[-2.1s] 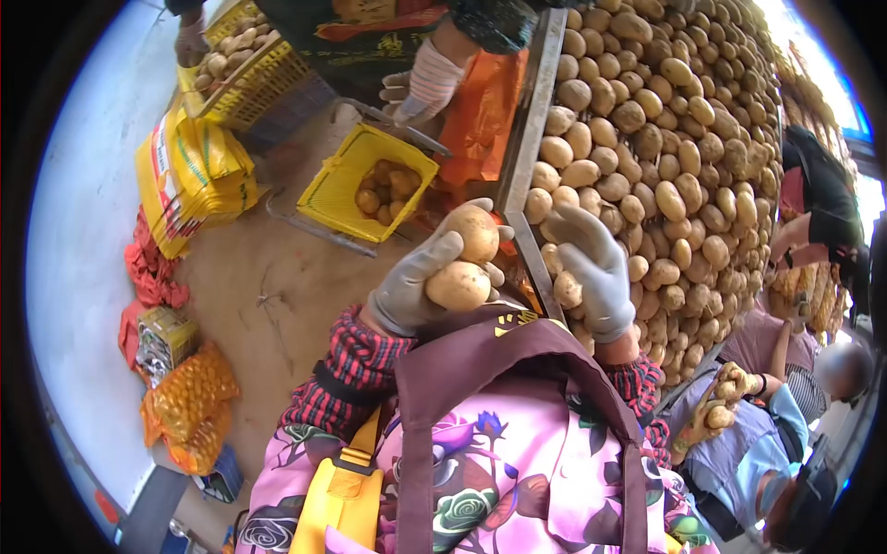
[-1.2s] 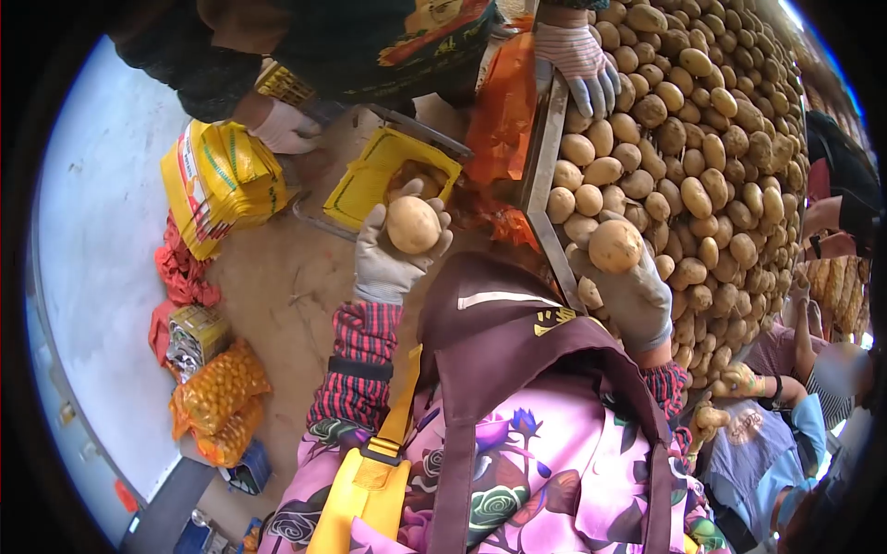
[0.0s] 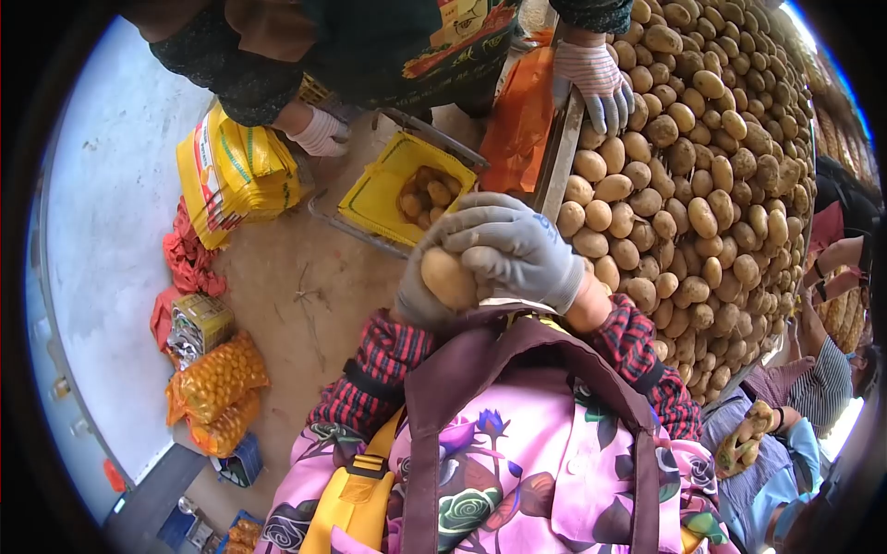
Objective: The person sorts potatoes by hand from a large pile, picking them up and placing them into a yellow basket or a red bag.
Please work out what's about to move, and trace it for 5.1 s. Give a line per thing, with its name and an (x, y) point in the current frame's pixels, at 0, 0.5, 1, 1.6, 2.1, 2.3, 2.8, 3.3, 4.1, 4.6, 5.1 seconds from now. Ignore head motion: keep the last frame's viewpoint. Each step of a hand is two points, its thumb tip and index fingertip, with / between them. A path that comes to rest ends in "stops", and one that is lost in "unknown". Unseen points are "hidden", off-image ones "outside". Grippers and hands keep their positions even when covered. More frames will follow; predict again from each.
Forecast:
pale oval potato: hidden hidden hidden (648, 233) (641, 257) (643, 245) (635, 236) (599, 268) (460, 293) (382, 204) hidden
rough brown potato: hidden hidden hidden hidden (673, 233) (671, 212) (661, 193) (627, 218) (661, 279) (630, 284) (557, 264)
oblong tan potato: hidden (726, 175) (726, 175) (726, 175) (726, 175) (727, 188) (728, 228) (652, 251) (493, 251) hidden hidden
left hand: (455, 232)/(489, 213) (421, 191)/(447, 194) (632, 235)/(656, 200) (653, 199)/(667, 212) (670, 207)/(670, 228) (661, 184)/(674, 213) (644, 168)/(667, 199) (603, 188)/(646, 222) (440, 240)/(483, 223) (356, 202)/(357, 187) (540, 228)/(584, 236)
right hand: (465, 286)/(449, 247) (633, 275)/(649, 253) (699, 233)/(716, 210) (714, 216)/(725, 197) (710, 206)/(721, 190) (717, 173)/(728, 160) (746, 239)/(747, 207) (698, 249)/(673, 217) (677, 285)/(668, 243) (642, 283)/(632, 248) (536, 287)/(555, 230)

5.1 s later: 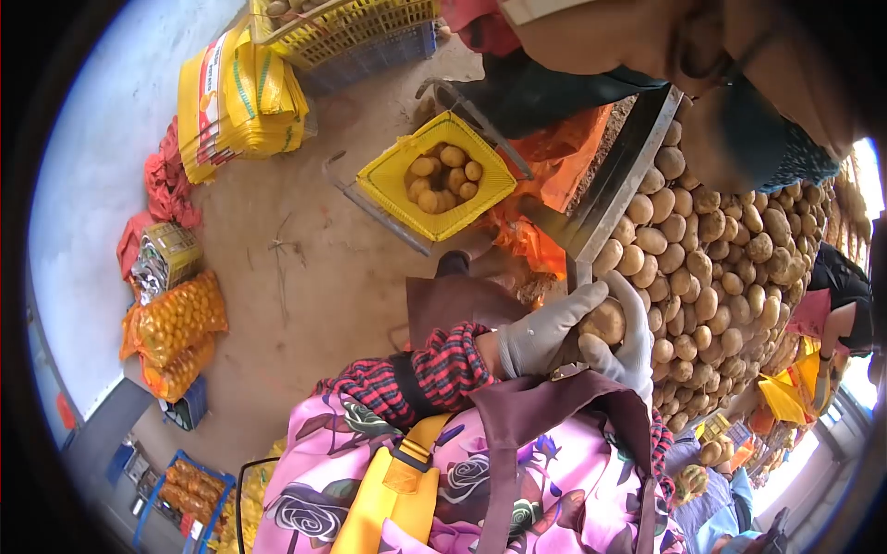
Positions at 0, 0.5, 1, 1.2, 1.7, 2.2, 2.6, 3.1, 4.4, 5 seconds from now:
rough brown potato: (601, 321) (587, 318) (469, 227) hidden hidden hidden hidden hidden hidden hidden
round tan potato: hidden hidden hidden hidden hidden hidden hidden hidden (341, 211) (454, 277)
left hand: (596, 282)/(629, 297) (590, 277)/(616, 282) (477, 207)/(483, 194) (462, 162)/(458, 153) (462, 187)/(462, 176) (456, 184)/(457, 173) (454, 188)/(457, 177) unknown
right hand: (581, 343)/(606, 285) (599, 302)/(597, 273) (584, 283)/(601, 249) (575, 279)/(596, 240) (570, 275)/(598, 237) (576, 288)/(602, 244) (576, 290)/(604, 246) (572, 275)/(600, 237) (573, 268)/(606, 231) (490, 288)/(526, 248)

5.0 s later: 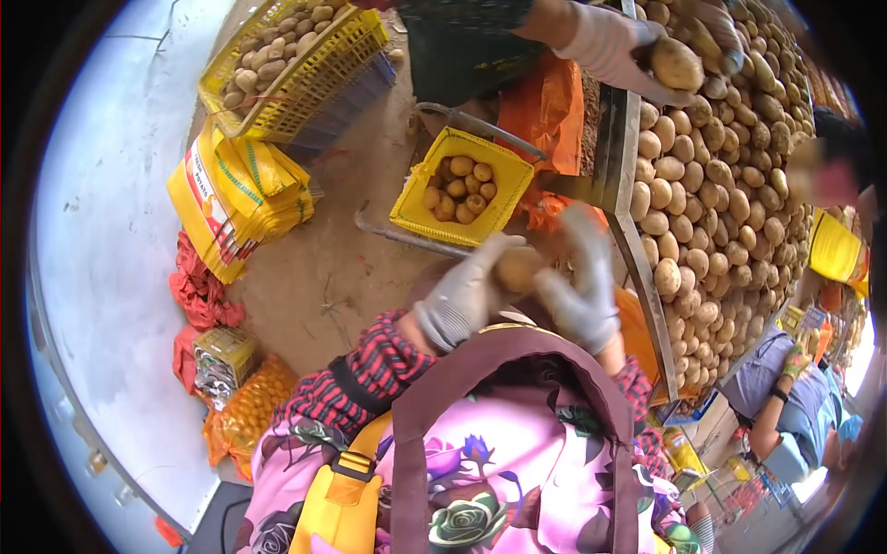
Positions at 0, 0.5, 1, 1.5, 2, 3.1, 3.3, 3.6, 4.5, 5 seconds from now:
large dirt-streaked potato: hidden hidden hidden hidden (739, 263) (711, 270) (723, 255) (737, 259) (730, 255) (680, 232)
smooth pale oblong potato: hidden hidden hidden hidden hidden (779, 266) (762, 218) (728, 182) (735, 262) (683, 253)
left hand: (501, 239)/(534, 245) (555, 299)/(575, 299) (647, 303)/(676, 266) (711, 258)/(720, 237) (772, 238)/(768, 249) (764, 239)/(769, 262) (756, 208)/(764, 233) (721, 166)/(729, 178) (741, 216)/(753, 237) (681, 205)/(710, 221)
right hand: (551, 267)/(569, 220) (745, 315)/(750, 300) (662, 284)/(688, 260) (762, 280)/(775, 273) (777, 272)/(780, 269) (795, 290)/(798, 264) (756, 300)/(782, 268) (748, 299)/(780, 263) (762, 297)/(777, 242) (751, 231)/(732, 203)

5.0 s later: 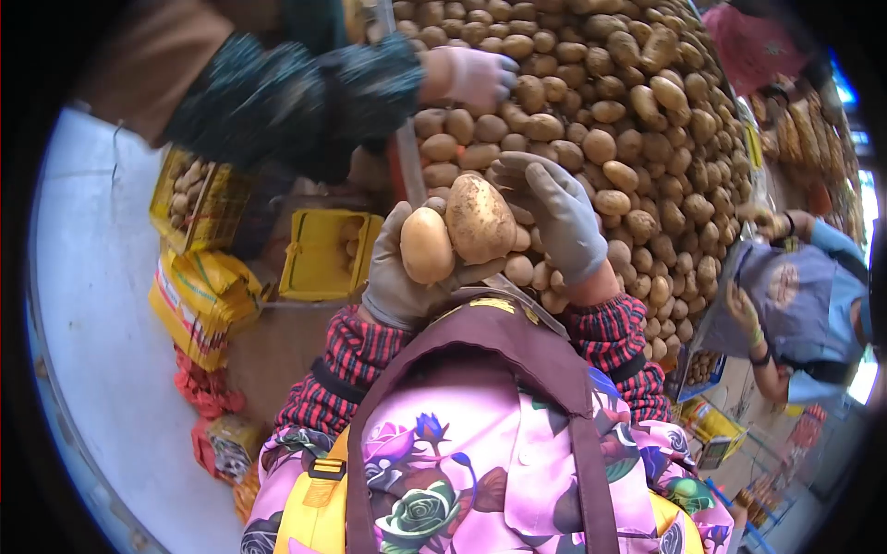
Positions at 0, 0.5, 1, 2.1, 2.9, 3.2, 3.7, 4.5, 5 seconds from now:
large dirt-streaked potato: (480, 217) (387, 245) (275, 268) hidden hidden hidden hidden hidden hidden
smooth pale oblong potato: (425, 245) (339, 337) (298, 316) (331, 273) hidden hidden hidden hidden hidden
small smooth potato: hidden hidden hidden hidden hidden (537, 193) (542, 186) (565, 165) (536, 144)
small pale potato: hidden hidden hidden hidden hidden hidden (614, 122) (574, 135) (540, 114)
round blemished potato: hidden hidden hidden hidden hidden hidden hidden (607, 159) (570, 138)
long brown potato: hidden hidden hidden hidden hidden hidden hidden (662, 109) (682, 137)
left hand: (402, 202)/(446, 198) (306, 332)/(331, 313) (273, 316)/(290, 296) (309, 269)/(330, 259) (465, 189)/(486, 195) (527, 155)/(549, 165) (550, 143)/(567, 147) (556, 111)/(591, 131) (512, 94)/(557, 108)
right hand: (523, 174)/(496, 160) (350, 247)/(353, 227) (301, 269)/(299, 232) (490, 240)/(487, 231) (586, 159)/(595, 132) (583, 152)/(588, 127) (610, 133)/(612, 109) (656, 122)/(659, 106) (684, 137)/(675, 120)

